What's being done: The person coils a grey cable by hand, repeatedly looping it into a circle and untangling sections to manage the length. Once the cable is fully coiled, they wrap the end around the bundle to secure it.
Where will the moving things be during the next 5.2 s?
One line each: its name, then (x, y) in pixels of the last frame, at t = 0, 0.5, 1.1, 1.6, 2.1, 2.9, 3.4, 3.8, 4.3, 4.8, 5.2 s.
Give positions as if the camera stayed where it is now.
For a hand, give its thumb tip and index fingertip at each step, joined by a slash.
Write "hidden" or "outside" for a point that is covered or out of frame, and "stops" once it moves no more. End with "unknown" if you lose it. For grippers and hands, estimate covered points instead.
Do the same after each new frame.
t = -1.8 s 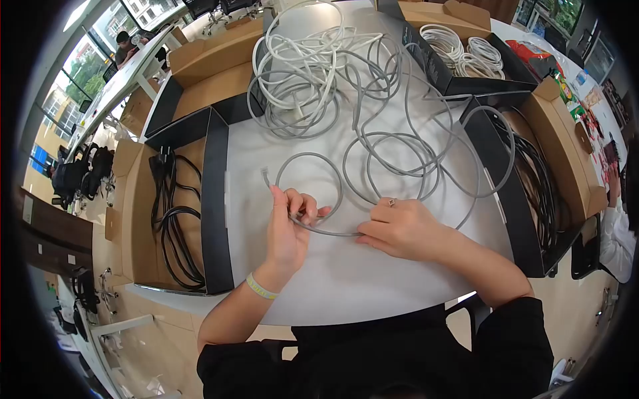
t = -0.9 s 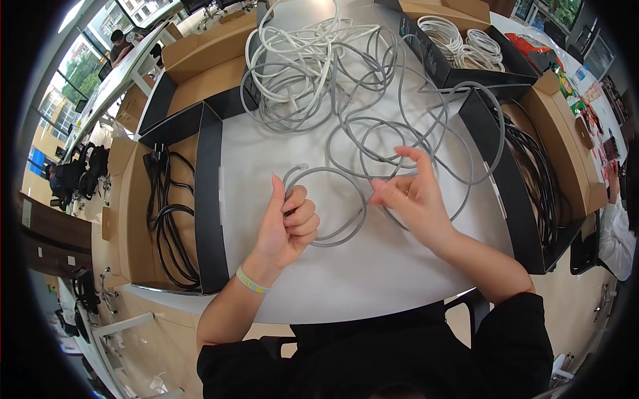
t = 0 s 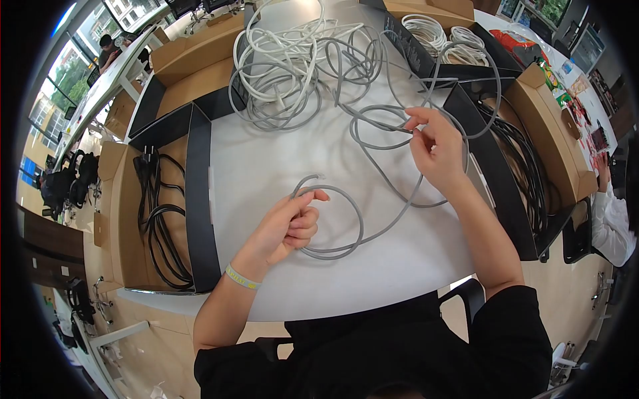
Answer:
grey cable: (384, 180) (366, 187) (361, 188) (356, 186) (355, 179) (357, 199) (352, 198) (355, 190) (351, 194) (360, 183) (329, 176)
left hand: (309, 194)/(325, 203) (314, 197)/(333, 193) (291, 184)/(295, 219) (295, 190)/(292, 190) (303, 190)/(329, 196) (332, 219)/(333, 223) (329, 207)/(329, 198) (313, 201)/(317, 181) (331, 210)/(329, 179) (284, 173)/(302, 194) (237, 170)/(254, 192)
right hand: (419, 136)/(412, 111) (383, 178)/(385, 152) (391, 164)/(385, 142) (378, 181)/(368, 142) (378, 193)/(354, 150) (365, 203)/(354, 203) (358, 209)/(352, 218) (371, 168)/(370, 181) (361, 172)/(344, 180) (431, 111)/(413, 113) (368, 201)/(379, 120)

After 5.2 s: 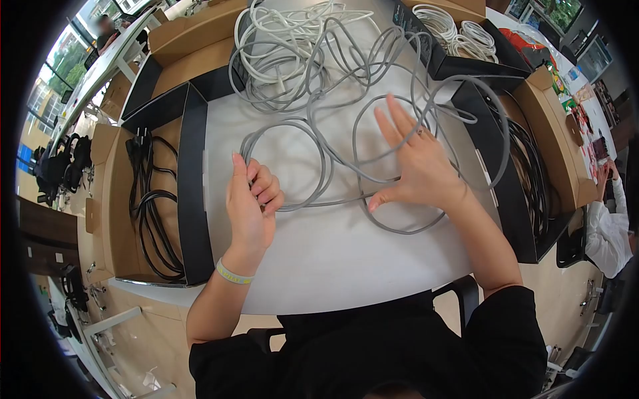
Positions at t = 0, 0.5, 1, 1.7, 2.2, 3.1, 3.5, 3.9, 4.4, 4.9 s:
grey cable: (332, 165) (327, 169) (360, 179) (352, 177) (356, 165) (343, 176) stops
left hand: (233, 154)/(250, 178) (241, 155)/(245, 180) (302, 192)/(284, 215) (312, 174)/(323, 189) (270, 162)/(286, 196) (285, 163)/(308, 166) (272, 160)/(306, 168) (287, 171)/(315, 169) (268, 175)/(313, 164) (265, 170)/(271, 195)
right hand: (371, 192)/(387, 108) (387, 157)/(400, 152) (389, 139)/(402, 153) (362, 202)/(342, 187) (371, 186)/(361, 193) (358, 217)/(349, 205) (353, 222)/(358, 222) (361, 192)/(361, 196) (361, 189)/(357, 191) (347, 221)/(352, 193)

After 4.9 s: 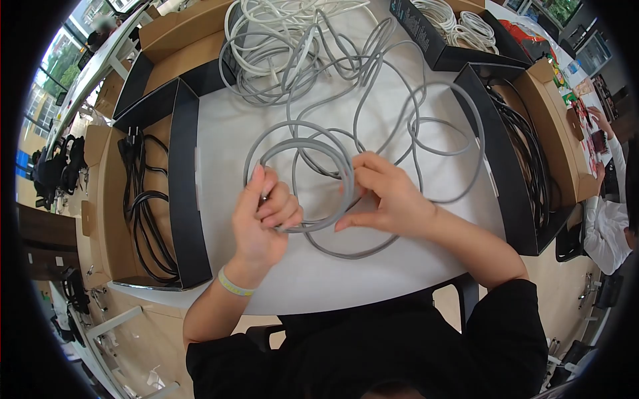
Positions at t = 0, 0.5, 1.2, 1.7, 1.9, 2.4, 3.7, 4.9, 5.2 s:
grey cable: (339, 168) (344, 174) (360, 210) (356, 209) (352, 201) (372, 185) (349, 180) (338, 187) (324, 182)
left hand: (256, 168)/(263, 194) (290, 172)/(286, 190) (351, 221)/(366, 215) (347, 212)/(346, 184) (338, 208)/(345, 184) (265, 156)/(288, 177) (324, 202)/(325, 184) (293, 163)/(305, 194) (240, 154)/(259, 180)
right hand: (344, 218)/(348, 189) (367, 187)/(368, 172) (357, 182)/(386, 165) (347, 222)/(346, 189) (348, 215)/(338, 196) (405, 154)/(388, 160) (378, 162)/(380, 161) (366, 160)/(350, 138) (363, 241)/(347, 141)

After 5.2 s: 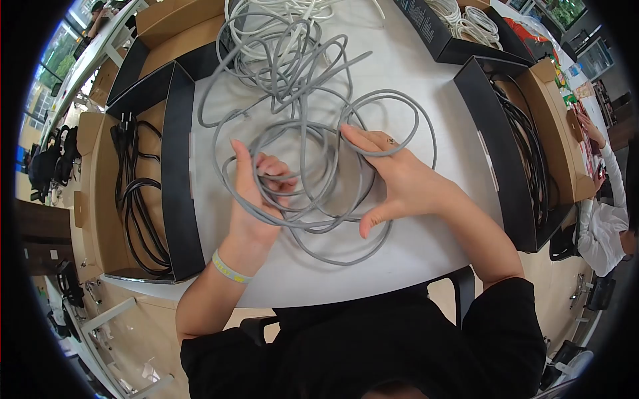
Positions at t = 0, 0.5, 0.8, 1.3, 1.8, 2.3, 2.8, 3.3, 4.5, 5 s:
grey cable: (324, 170) (325, 160) (343, 159) (323, 150) (308, 148) (303, 152) (328, 153) (335, 156) (354, 170) (360, 169)
left hand: (237, 139)/(256, 167) (256, 136)/(250, 161) (275, 142)/(275, 166) (226, 148)/(240, 166) (222, 141)/(243, 140) (217, 144)/(234, 149) (241, 133)/(257, 153) (234, 133)/(249, 163) (320, 188)/(315, 197) (338, 193)/(336, 212)
right hand: (363, 232)/(349, 128) (381, 167)/(390, 152) (385, 139)/(397, 131) (434, 80)/(438, 112) (409, 139)/(439, 136) (467, 77)/(465, 113) (384, 128)/(406, 100) (378, 194)/(363, 186) (352, 186)/(345, 121) (364, 146)/(337, 161)

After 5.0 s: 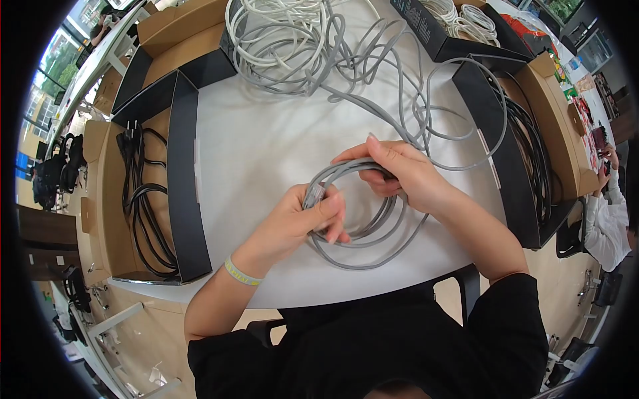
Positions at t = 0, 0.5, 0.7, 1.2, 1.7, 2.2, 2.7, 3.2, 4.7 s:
grey cable: (359, 170) (352, 163) (325, 159) (355, 180) (361, 178) (365, 185) (361, 212) (340, 221) (339, 140)
left hand: (338, 194)/(337, 213) (275, 155)/(277, 207) (212, 139)/(222, 187) (273, 162)/(253, 199) (296, 161)/(280, 191) (314, 183)/(288, 208) (332, 193)/(320, 207) (292, 155)/(329, 178) (270, 162)/(312, 161)
right hand: (362, 148)/(337, 163) (355, 168)/(356, 170) (375, 221)/(385, 193) (389, 160)/(402, 142) (393, 205)/(362, 115) (363, 211)/(335, 157) (413, 259)/(362, 207) (347, 223)/(329, 191) (364, 159)/(354, 152)

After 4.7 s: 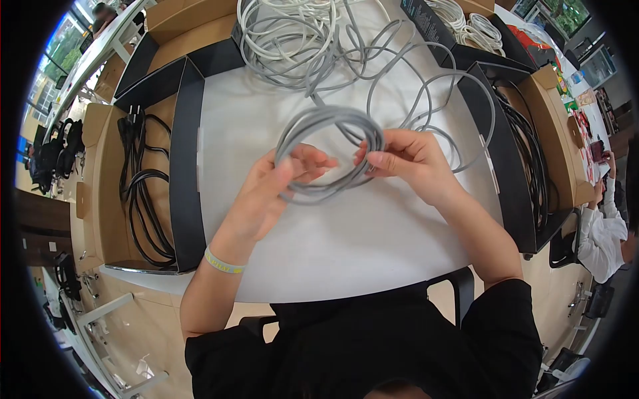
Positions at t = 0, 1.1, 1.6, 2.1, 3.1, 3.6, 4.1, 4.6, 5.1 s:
grey cable: (349, 135) (357, 136) (389, 179) (326, 134) (286, 138) (296, 141) (330, 167) (348, 190) (361, 191)
left hand: (281, 151)/(321, 154) (334, 198)/(309, 127) (364, 215)/(347, 177) (260, 180)/(279, 174) (160, 150)/(198, 161) (140, 155)/(187, 180) (200, 214)/(257, 217) (363, 322)/(323, 263) (365, 288)/(343, 250)
right hand: (372, 155)/(362, 148) (365, 171)/(361, 164) (348, 197)/(341, 192) (334, 268)/(319, 204) (481, 74)/(461, 96) (494, 79)/(495, 58) (347, 232)/(374, 216) (344, 283)/(336, 237) (358, 305)/(370, 272)

